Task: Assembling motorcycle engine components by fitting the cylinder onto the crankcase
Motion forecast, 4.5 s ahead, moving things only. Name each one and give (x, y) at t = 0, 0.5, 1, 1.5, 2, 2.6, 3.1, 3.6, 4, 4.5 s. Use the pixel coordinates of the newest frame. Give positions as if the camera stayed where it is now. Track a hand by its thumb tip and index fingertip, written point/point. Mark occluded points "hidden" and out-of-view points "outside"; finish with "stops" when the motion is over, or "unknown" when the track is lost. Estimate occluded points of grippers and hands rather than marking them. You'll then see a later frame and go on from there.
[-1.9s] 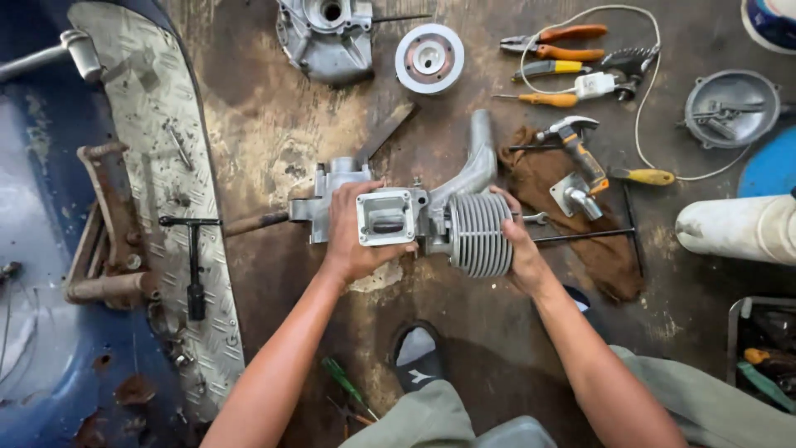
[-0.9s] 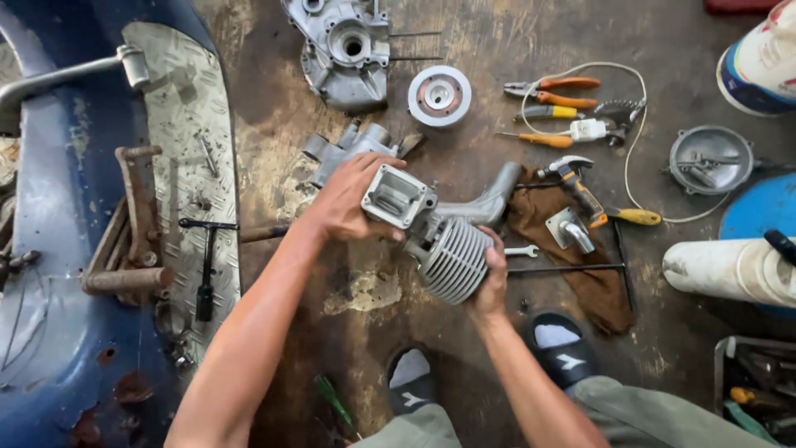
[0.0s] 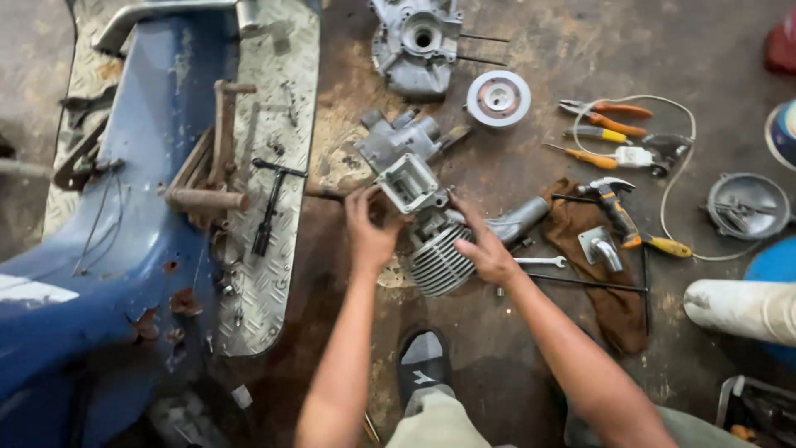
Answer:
aluminium crankcase with finned cylinder: (417, 199) (417, 192) (413, 197) (413, 195) (416, 194) (414, 194) (414, 198) (423, 191) (416, 178) (410, 184)
Y-shaped socket wrench: hidden hidden hidden hidden hidden hidden hidden hidden (508, 267) (539, 278)
long black T-handle wrench: (595, 284) (595, 284) (595, 284) (595, 284) (595, 284) (595, 284) (595, 284) (595, 284) (595, 284) (628, 285)
silver open-end spanner: (539, 261) (539, 261) (539, 261) (539, 261) (539, 261) (539, 261) (539, 261) (539, 261) (539, 261) (568, 262)
left hand: (414, 216)/(377, 186) (484, 275)/(421, 222) (475, 262)/(424, 223) (473, 260)/(422, 222) (479, 264)/(420, 219) (477, 261)/(423, 221) (470, 273)/(410, 227) (461, 269)/(423, 233) (452, 255)/(416, 212) (440, 262)/(409, 220)
right hand: (460, 240)/(457, 194) (467, 243)/(448, 194) (467, 235)/(447, 202) (466, 233)/(447, 201) (474, 231)/(448, 201) (466, 223)/(447, 199) (467, 229)/(446, 200) (466, 230)/(457, 203) (486, 284)/(492, 264) (537, 287)/(541, 272)

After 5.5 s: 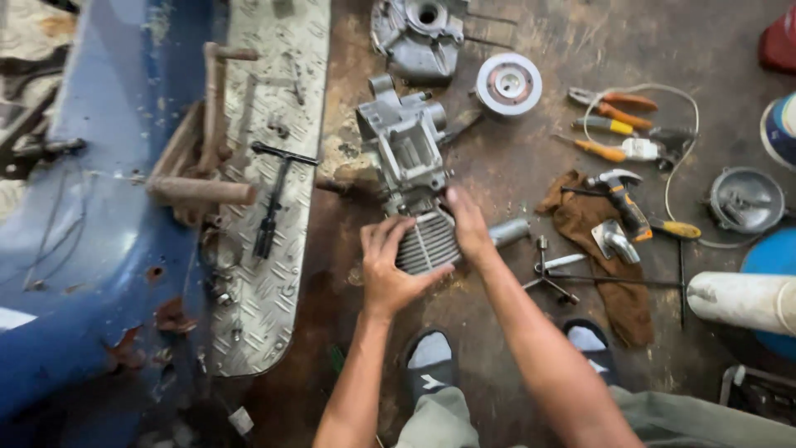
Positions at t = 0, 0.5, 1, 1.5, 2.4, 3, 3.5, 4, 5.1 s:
aluminium crankcase with finned cylinder: (413, 174) (404, 183) (401, 190) (405, 185) (404, 186) (398, 186) (404, 187) (429, 182) (488, 208)
left hand: (453, 269)/(417, 225) (440, 281)/(395, 230) (451, 278)/(404, 219) (451, 264)/(412, 216) (448, 264)/(403, 212) (380, 232)/(376, 225) (361, 217)/(358, 206) (358, 196)/(361, 188) (466, 136)/(446, 148)
right hand: (455, 195)/(445, 185) (449, 218)/(435, 197) (441, 251)/(429, 207) (443, 240)/(431, 203) (442, 238)/(435, 203) (405, 259)/(433, 207) (411, 258)/(447, 236) (443, 248)/(476, 230) (589, 254)/(543, 237)

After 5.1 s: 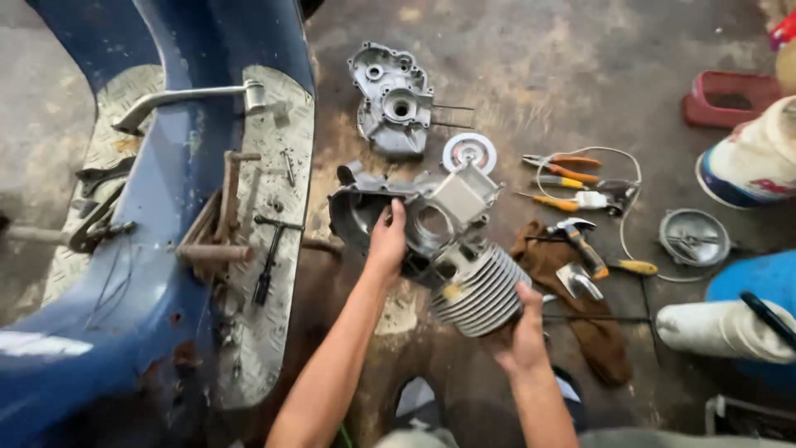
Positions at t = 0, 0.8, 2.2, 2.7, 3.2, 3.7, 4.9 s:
aluminium crankcase with finned cylinder: (435, 243) (474, 249) (460, 251) (454, 211) (472, 206) (468, 215) (443, 224)
left hand: (401, 186)/(397, 196) (501, 246)/(462, 213) (512, 273)/(463, 258) (520, 223)/(467, 190) (457, 207)/(429, 168) (444, 228)/(423, 176) (388, 246)/(386, 184)
right hand: (528, 273)/(495, 263) (598, 221)/(552, 229) (536, 222)/(542, 227) (532, 167)/(548, 189) (537, 150)/(555, 173) (532, 156)/(549, 180) (516, 183)/(531, 193)

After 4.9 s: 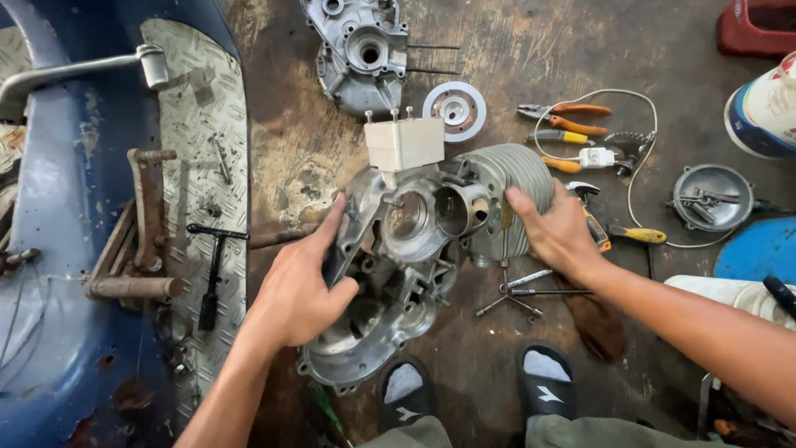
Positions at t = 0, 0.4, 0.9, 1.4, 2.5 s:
aluminium crankcase with finned cylinder: (413, 243) (405, 240) (416, 242) (442, 244) (426, 246)
left hand: (344, 283)/(340, 198) (403, 206)/(341, 173) (392, 213)/(339, 183) (440, 214)/(382, 177) (428, 297)/(383, 265)
right hand: (502, 187)/(520, 191) (492, 183)/(514, 190) (580, 172)/(580, 167) (558, 239)/(570, 212) (484, 268)/(516, 207)

